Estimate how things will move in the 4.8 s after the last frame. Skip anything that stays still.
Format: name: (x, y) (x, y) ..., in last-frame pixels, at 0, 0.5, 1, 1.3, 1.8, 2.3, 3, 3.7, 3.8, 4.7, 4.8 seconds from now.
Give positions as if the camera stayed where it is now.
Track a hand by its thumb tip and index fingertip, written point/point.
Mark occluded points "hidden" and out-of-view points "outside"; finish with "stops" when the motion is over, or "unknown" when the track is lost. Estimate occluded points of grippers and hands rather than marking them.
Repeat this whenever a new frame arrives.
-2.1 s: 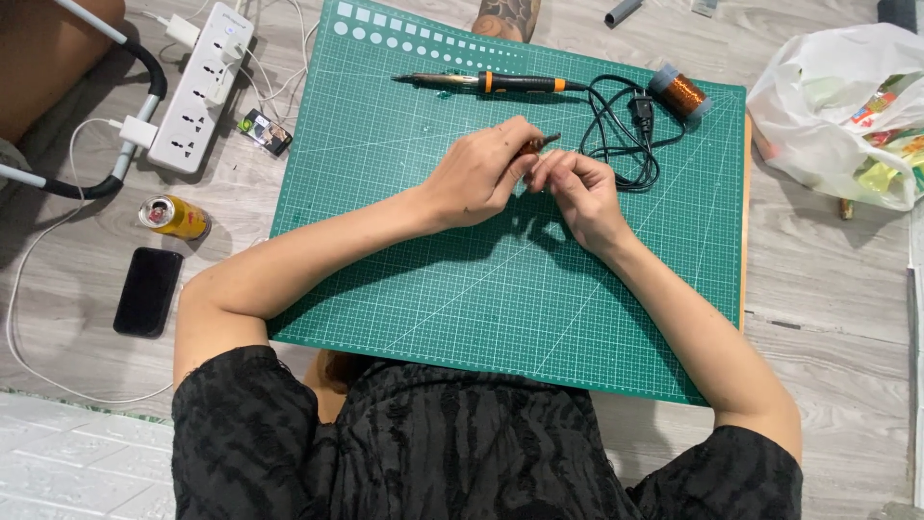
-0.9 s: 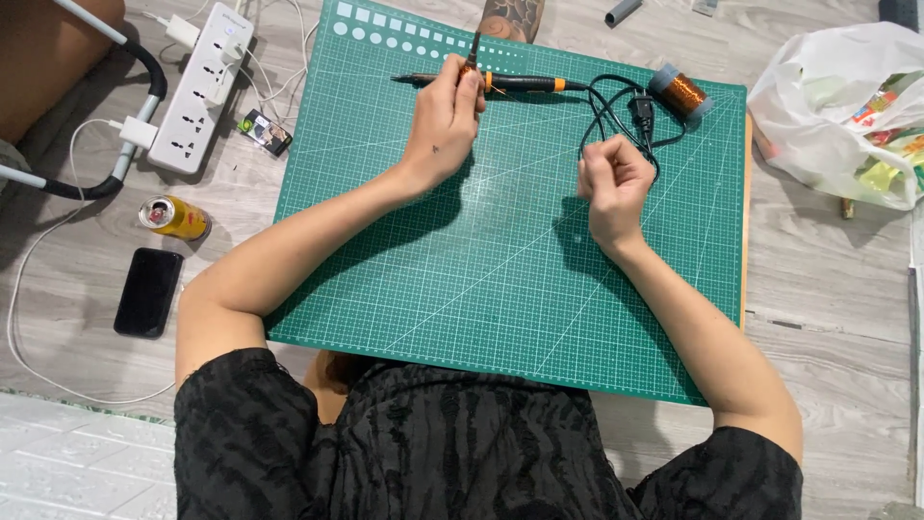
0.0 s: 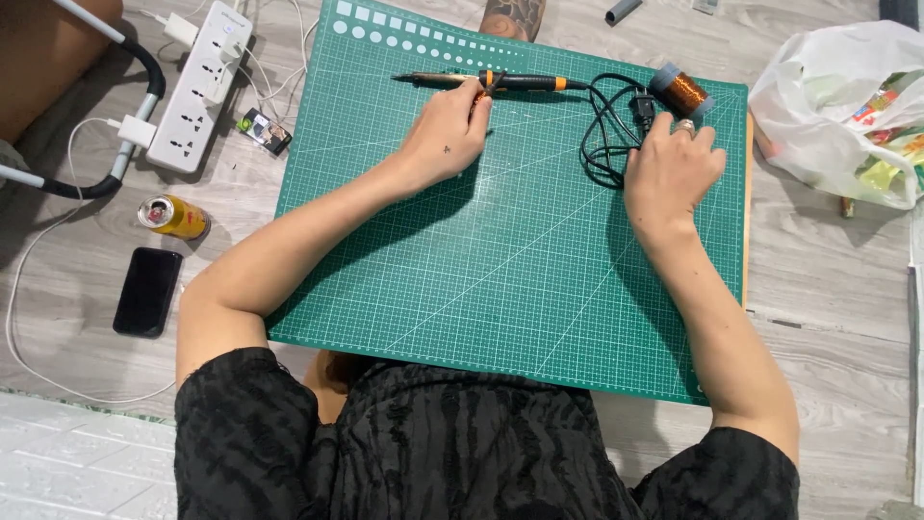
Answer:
screwdriver wrapped with copper wire: (476, 91) (466, 81) (448, 66) (481, 140) (499, 170) (518, 168) (526, 183) (525, 166) (525, 168) (529, 146) (528, 147)
left hand: (485, 101)/(481, 116) (470, 84)/(473, 96) (453, 64)/(452, 84) (494, 130)/(495, 156) (513, 160)/(506, 189) (537, 173)/(530, 175) (526, 198)/(529, 174) (536, 180)/(534, 165) (528, 191)/(533, 161) (533, 154)/(538, 142) (534, 154)/(539, 143)
right hand: (648, 151)/(661, 137) (678, 114)/(692, 109) (692, 124)/(712, 108) (614, 146)/(637, 90) (546, 186)/(538, 178) (543, 185)/(533, 181) (549, 185)/(533, 155) (546, 175)/(539, 170) (545, 176)/(539, 173) (554, 165)/(547, 165) (558, 161)/(552, 161)

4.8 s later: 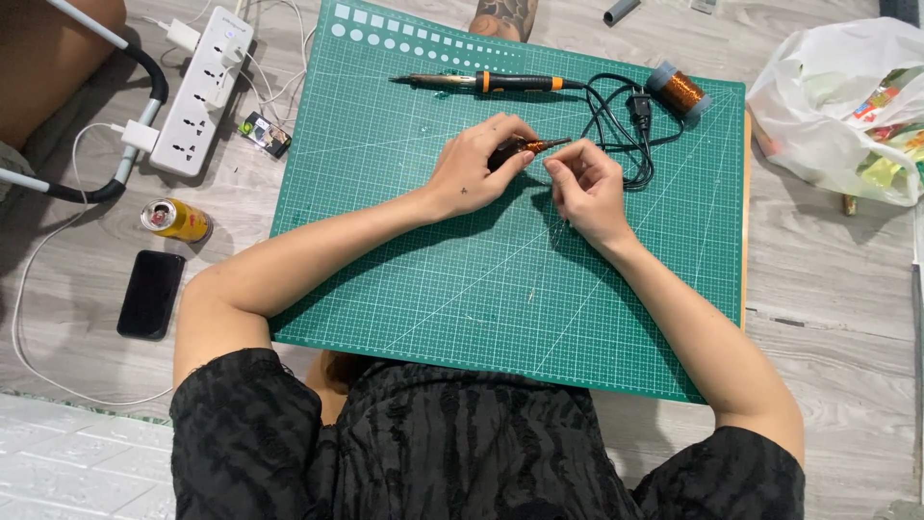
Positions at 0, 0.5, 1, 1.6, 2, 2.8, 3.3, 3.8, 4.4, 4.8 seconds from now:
left hand: (528, 154)/(533, 144) (527, 151)/(536, 143) (525, 151)/(531, 153) (533, 166)/(542, 145) (532, 158)/(535, 146) (531, 159)/(537, 140) (530, 163)/(543, 141) (536, 169)/(544, 141) (539, 175)/(545, 147) (536, 159)/(550, 140)
right hand: (552, 161)/(546, 161) (544, 163)/(538, 162) (541, 166)/(533, 145) (550, 161)/(541, 143) (550, 161)/(540, 143) (548, 162)/(541, 142) (551, 160)/(543, 142) (553, 160)/(545, 142) (552, 160)/(545, 139) (551, 159)/(540, 135)

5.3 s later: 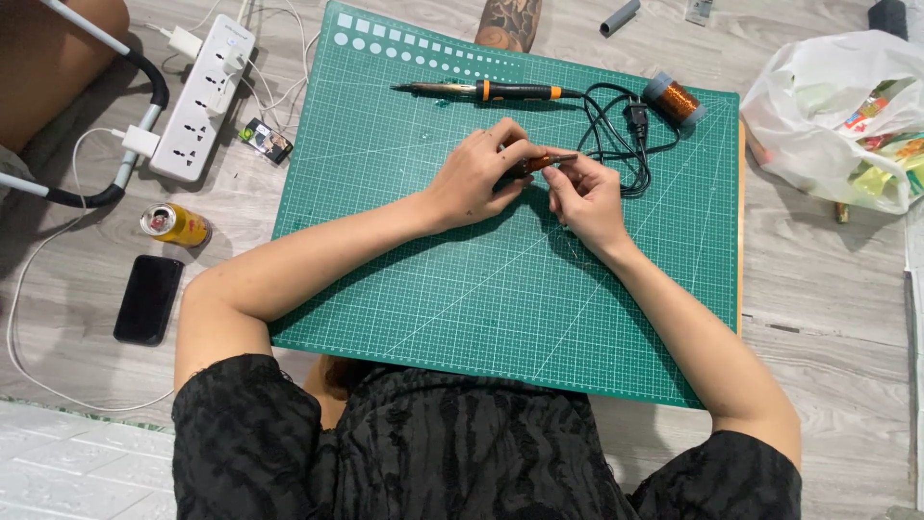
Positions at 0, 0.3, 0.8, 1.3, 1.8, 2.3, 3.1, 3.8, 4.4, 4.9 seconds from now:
left hand: (531, 176)/(540, 154) (536, 169)/(550, 150) (533, 174)/(549, 150) (532, 165)/(555, 145) (530, 172)/(547, 150) (530, 167)/(552, 155) (496, 164)/(551, 149) (533, 157)/(550, 145) (529, 169)/(551, 145) (538, 163)/(549, 144)

